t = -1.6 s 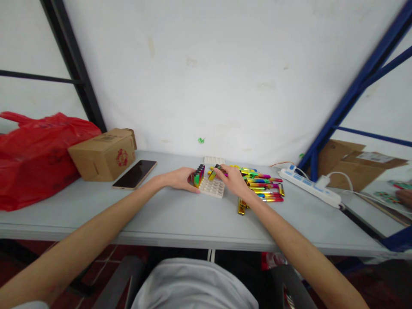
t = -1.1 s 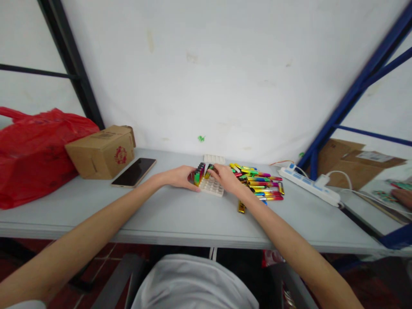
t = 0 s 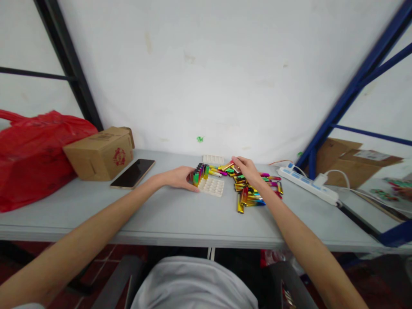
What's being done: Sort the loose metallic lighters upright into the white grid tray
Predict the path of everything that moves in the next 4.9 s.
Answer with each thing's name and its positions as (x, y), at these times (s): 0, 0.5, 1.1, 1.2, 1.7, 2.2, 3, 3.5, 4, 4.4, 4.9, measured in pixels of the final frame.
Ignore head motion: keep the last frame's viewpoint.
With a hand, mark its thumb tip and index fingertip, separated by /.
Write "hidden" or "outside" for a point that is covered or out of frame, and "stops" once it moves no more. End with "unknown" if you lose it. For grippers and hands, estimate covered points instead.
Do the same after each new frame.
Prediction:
red and gold metallic lighter: (229, 166) (228, 169) (225, 172) (226, 172) (224, 172) (224, 172) (211, 172) (205, 173) stops
right hand: (232, 158)/(233, 167) (226, 156)/(223, 165) (223, 161)/(228, 174) (223, 162)/(228, 174) (221, 161)/(226, 176) (223, 159)/(223, 175) (213, 166)/(214, 174) (202, 173)/(209, 176) (226, 171)/(225, 171) (220, 177)/(219, 173) (221, 176)/(221, 175)

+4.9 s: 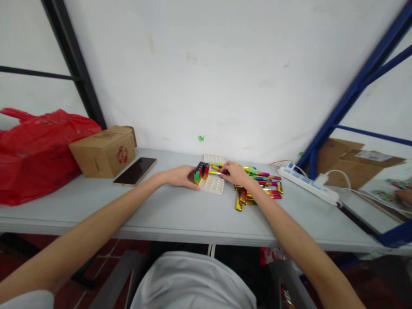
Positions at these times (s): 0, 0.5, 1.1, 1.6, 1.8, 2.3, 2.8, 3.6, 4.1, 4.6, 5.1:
silver and gold metallic lighter: (216, 173) (224, 164) (223, 166) (224, 170) (223, 170) (222, 172) (218, 170) (207, 173) stops
right hand: (222, 175)/(221, 174) (226, 158)/(226, 160) (224, 155)/(223, 168) (222, 164)/(226, 173) (221, 162)/(225, 175) (220, 164)/(224, 175) (218, 160)/(212, 173) (205, 172)/(209, 176) (232, 164)/(231, 158) (230, 169)/(229, 167) (231, 152)/(228, 155)

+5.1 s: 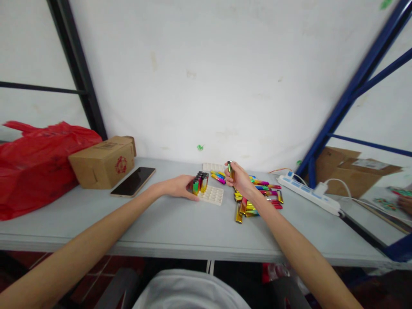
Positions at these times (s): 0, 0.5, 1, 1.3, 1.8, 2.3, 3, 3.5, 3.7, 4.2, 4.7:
green and gold metallic lighter: (230, 170) (226, 178) (224, 178) (222, 179) (218, 179) (208, 188) (203, 186) stops
silver and gold metallic lighter: hidden hidden hidden hidden hidden hidden (241, 210) (241, 210) (235, 208) (231, 191) (231, 173)
right hand: (230, 162)/(226, 165) (217, 171)/(222, 185) (214, 173)/(220, 185) (214, 176)/(217, 185) (212, 177)/(212, 182) (207, 182)/(215, 190) (219, 186)/(218, 189) (245, 214)/(235, 212) (238, 210)/(232, 208) (232, 195)/(229, 188) (229, 173)/(229, 174)

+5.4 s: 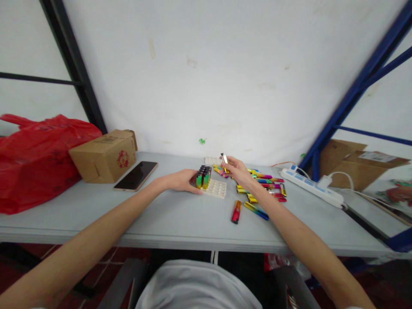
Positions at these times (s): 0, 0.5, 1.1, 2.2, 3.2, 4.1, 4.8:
silver and gold metallic lighter: (225, 162) (226, 169) (229, 170) (218, 180) (208, 182) (204, 182) (204, 182)
red and gold metallic lighter: (236, 212) (236, 212) (236, 212) (236, 212) (236, 212) (234, 210) (230, 169)
right hand: (220, 165)/(221, 160) (221, 163)/(228, 176) (221, 166)/(230, 176) (213, 174)/(218, 180) (205, 183)/(209, 186) (237, 218)/(231, 210) (222, 167)/(224, 173)

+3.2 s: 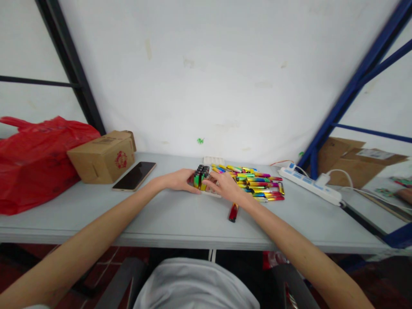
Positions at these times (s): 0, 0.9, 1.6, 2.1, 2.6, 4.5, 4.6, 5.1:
red and gold metallic lighter: (234, 212) (230, 208) (227, 168) (228, 171) (228, 172) (212, 174) stops
right hand: (202, 182)/(207, 185) (235, 216)/(229, 208) (219, 166)/(221, 173) (220, 170)/(227, 178) (219, 170)/(226, 178) (212, 177)/(214, 178) (217, 174)/(217, 175) (238, 182)/(235, 176)

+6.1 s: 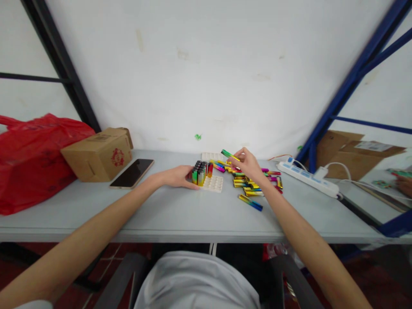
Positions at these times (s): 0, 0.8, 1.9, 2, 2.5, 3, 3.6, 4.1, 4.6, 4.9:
green and gold metallic lighter: (230, 156) (229, 159) (225, 166) (225, 164) (217, 171) (210, 170) stops
green and gold metallic lighter: hidden hidden hidden hidden hidden hidden (239, 171) (237, 157) (232, 162) (231, 163)
right hand: (229, 159)/(236, 158) (224, 153)/(228, 166) (219, 163)/(223, 174) (218, 161)/(221, 172) (212, 169)/(218, 175) (207, 173)/(214, 174) (238, 177)/(234, 174) (233, 160)/(233, 157) (223, 159)/(229, 169) (224, 162)/(231, 171)

